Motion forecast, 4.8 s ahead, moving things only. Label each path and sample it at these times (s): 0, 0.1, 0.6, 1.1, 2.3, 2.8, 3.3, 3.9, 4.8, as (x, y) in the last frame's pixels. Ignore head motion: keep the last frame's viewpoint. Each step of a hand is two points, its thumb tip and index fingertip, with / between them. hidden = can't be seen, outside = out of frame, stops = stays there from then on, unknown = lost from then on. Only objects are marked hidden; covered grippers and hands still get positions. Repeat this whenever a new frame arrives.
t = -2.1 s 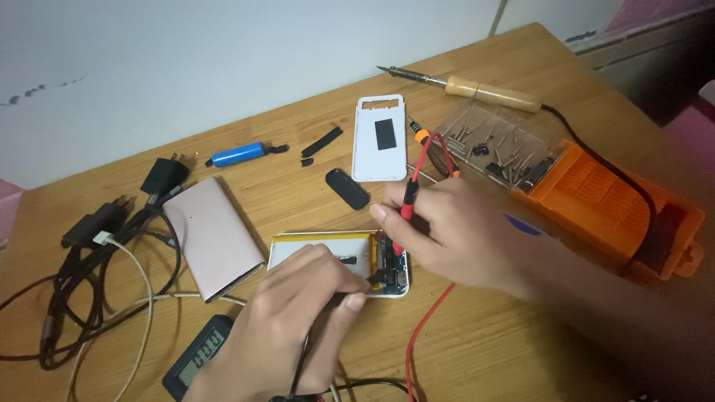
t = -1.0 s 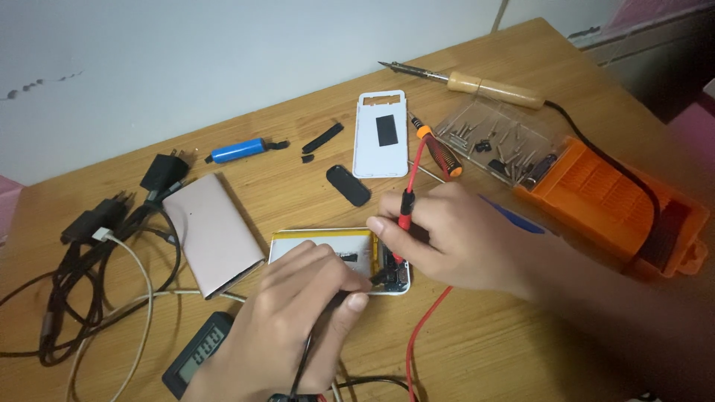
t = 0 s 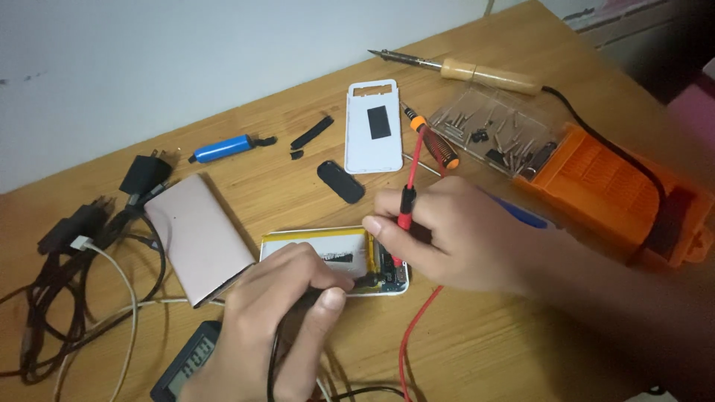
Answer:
red multimeter probe: (403, 223) (404, 222) (399, 230) (400, 232) (426, 190) (416, 198) (416, 199) (422, 208) (408, 231)
black multimeter probe: (333, 289) (336, 293) (341, 295) (345, 297) (327, 269) (344, 273) (346, 273) (338, 286) (341, 302)
left hand: (339, 292)/(341, 313) (344, 296)/(345, 317) (353, 300)/(353, 315) (356, 303)/(352, 316) (340, 275)/(341, 276) (347, 283)/(351, 286) (349, 282)/(353, 285) (345, 290)/(349, 298) (354, 303)/(347, 321)
right hand: (375, 230)/(388, 242) (374, 228)/(387, 244) (372, 239)/(383, 250) (373, 241)/(388, 255) (396, 185)/(404, 213) (392, 200)/(399, 220) (388, 201)/(396, 223) (389, 213)/(404, 233) (378, 238)/(395, 258)

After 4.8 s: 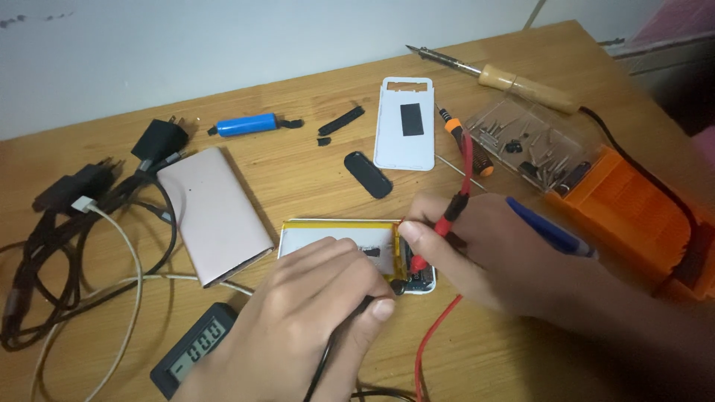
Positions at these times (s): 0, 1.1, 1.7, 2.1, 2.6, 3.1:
red multimeter probe: (440, 230) (442, 229) (439, 220) (465, 201) (450, 210) (453, 215)
black multimeter probe: (375, 296) (377, 296) (378, 291) (377, 280) (381, 278) (382, 270)
left hand: (390, 299)/(382, 317) (393, 299)/(383, 317) (386, 296)/(381, 312) (381, 299)/(382, 307) (385, 290)/(384, 304) (384, 283)/(388, 287)
right hand: (408, 234)/(422, 257) (409, 235)/(424, 254) (406, 224)/(420, 250) (435, 199)/(444, 230) (416, 205)/(422, 228) (417, 213)/(432, 240)

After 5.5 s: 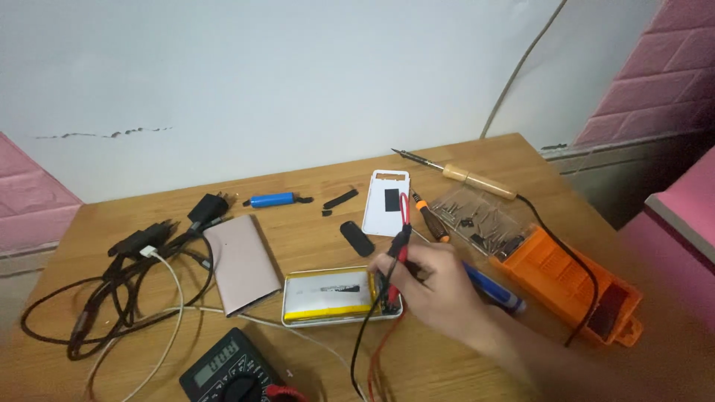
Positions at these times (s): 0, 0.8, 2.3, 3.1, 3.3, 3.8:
red multimeter probe: (399, 264) (393, 261) (406, 224) stops
black multimeter probe: (392, 256) (350, 256) stops
left hand: (101, 284)/(142, 218) (357, 263)/(356, 258) (351, 270)/(360, 258) stops
right hand: (379, 262)/(372, 273) (375, 280)/(372, 273) (397, 219)/(400, 227) stops

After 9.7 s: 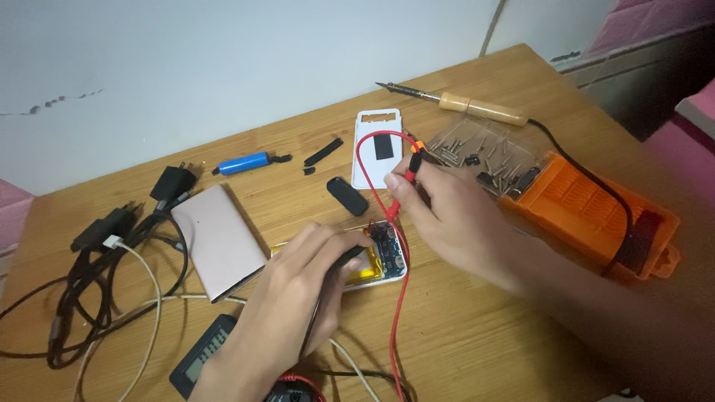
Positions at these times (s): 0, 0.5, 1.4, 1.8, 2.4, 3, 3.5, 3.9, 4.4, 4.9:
red multimeter probe: (403, 186) (404, 186) (405, 188) (404, 192) (400, 197) (403, 197) (401, 198) (402, 198) (398, 207) (400, 202)
left hand: (352, 262)/(369, 246) (348, 263)/(368, 244) (350, 261)/(369, 249) (359, 262)/(368, 253) (355, 263)/(368, 253) (358, 260)/(369, 253) (356, 263)/(369, 252) (359, 263)/(371, 253) (358, 267)/(369, 262) (355, 261)/(367, 253)
right hand: (391, 183)/(395, 196) (391, 181)/(398, 198) (393, 185)/(398, 202) (391, 187)/(398, 203) (387, 189)/(396, 211) (390, 191)/(398, 211) (387, 190)/(398, 211) (387, 190)/(397, 213) (382, 201)/(390, 217) (386, 194)/(390, 213)

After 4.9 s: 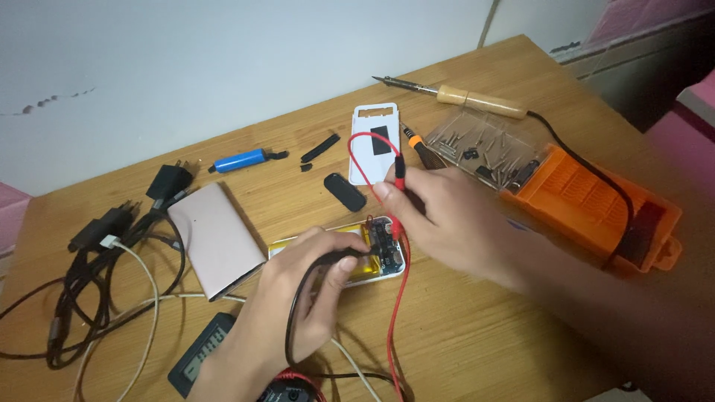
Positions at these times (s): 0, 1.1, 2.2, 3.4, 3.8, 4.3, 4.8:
left hand: (352, 258)/(364, 250) (352, 263)/(368, 252) (356, 264)/(369, 251) (357, 263)/(366, 252) (356, 263)/(366, 257) (357, 263)/(367, 256) (346, 262)/(355, 264)

